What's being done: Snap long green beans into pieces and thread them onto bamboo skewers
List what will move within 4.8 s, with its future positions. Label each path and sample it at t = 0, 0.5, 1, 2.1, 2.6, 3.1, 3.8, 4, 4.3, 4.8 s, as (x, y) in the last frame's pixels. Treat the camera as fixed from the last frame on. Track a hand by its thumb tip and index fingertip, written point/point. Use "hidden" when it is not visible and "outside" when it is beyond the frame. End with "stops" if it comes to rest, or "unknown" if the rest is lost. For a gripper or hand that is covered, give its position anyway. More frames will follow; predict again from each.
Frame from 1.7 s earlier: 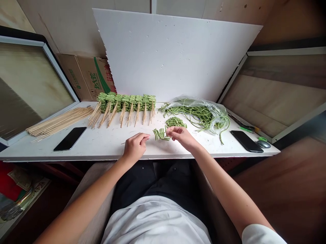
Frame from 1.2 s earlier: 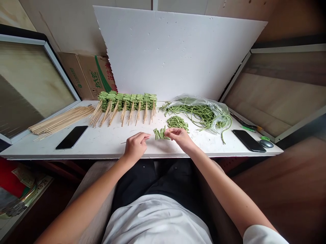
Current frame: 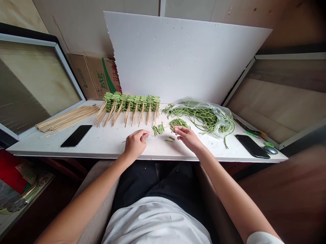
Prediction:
bamboo skewer with bean pieces: (158, 129) (160, 131) (160, 131) (160, 133) (159, 134) (162, 136) (159, 130) stops
short green bean piece: (172, 138) (172, 138) (172, 138) (172, 138) (172, 138) (172, 138) (172, 138) (172, 138) (173, 138) (172, 131)
right hand: (175, 129)/(173, 130) (177, 128)/(175, 129) (177, 128)/(174, 129) (173, 131)/(173, 131) (172, 133)/(172, 132) (168, 135)/(169, 135) (170, 133)/(169, 131) (173, 135)/(172, 135) (171, 138)/(173, 140) (176, 128)/(173, 130)

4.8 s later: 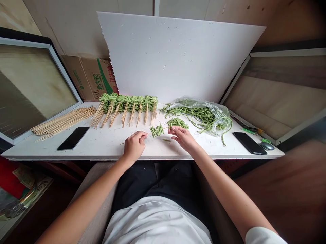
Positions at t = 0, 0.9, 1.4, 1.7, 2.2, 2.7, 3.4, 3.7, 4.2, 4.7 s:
short green bean piece: (170, 130) (166, 131) (165, 132) (165, 132) (164, 135) (162, 130) hidden hidden hidden hidden
short green bean piece: (166, 140) (166, 140) (166, 140) (166, 140) (166, 140) (166, 140) (170, 132) stops
right hand: (173, 128)/(170, 129) (173, 128)/(171, 130) (171, 129)/(169, 131) (170, 130)/(168, 131) (167, 133)/(166, 135) (172, 127)/(167, 130) (170, 131)/(170, 133) (174, 126)/(172, 131) (172, 127)/(171, 132) (171, 129)/(170, 131)

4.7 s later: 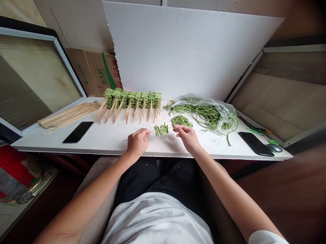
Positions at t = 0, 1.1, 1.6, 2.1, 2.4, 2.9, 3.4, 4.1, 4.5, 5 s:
bamboo skewer with bean pieces: (161, 129) (161, 131) (162, 131) (162, 129) (159, 128) (158, 128) stops
short green bean piece: (174, 128) (173, 128) (173, 128) (164, 146) (164, 146) (164, 146) (164, 145) hidden hidden hidden
right hand: (175, 126)/(174, 129) (174, 128)/(173, 130) (174, 128)/(172, 130) (176, 126)/(170, 128) (175, 127)/(172, 128) (163, 150)/(168, 145) (168, 144)/(167, 147) (192, 121)/(190, 122) (180, 132)/(177, 133) (188, 123)/(187, 122)

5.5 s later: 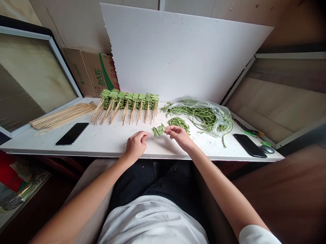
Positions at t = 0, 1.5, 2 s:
bamboo skewer with bean pieces: (158, 131) (158, 130) (148, 127)
short green bean piece: (167, 129) (165, 130) (188, 117)
left hand: (145, 136)/(149, 136) (145, 135)/(149, 136) (138, 132)/(142, 132)
right hand: (166, 131)/(165, 131) (166, 132)/(165, 134) (187, 117)/(186, 118)

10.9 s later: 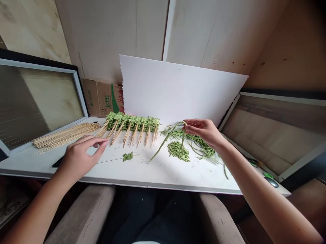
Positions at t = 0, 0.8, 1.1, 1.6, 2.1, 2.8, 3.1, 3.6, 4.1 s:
long green bean: (168, 135) (148, 140) (143, 150) (145, 158) (122, 167) (119, 171) (116, 176) (117, 173) (120, 169)
left hand: (105, 143)/(107, 141) (132, 141)/(135, 140) (126, 142)/(128, 144) (121, 150)/(124, 151) (158, 167)/(159, 165) (157, 165)/(159, 159) (157, 166)/(158, 165) (154, 163)/(156, 166) (154, 163)/(157, 166)
right hand: (185, 126)/(184, 122) (167, 145)/(166, 139) (162, 161)/(160, 157) (168, 165)/(166, 162) (157, 167)/(158, 160) (162, 164)/(162, 160) (158, 168)/(158, 167) (156, 167)/(157, 166) (158, 163)/(157, 167)

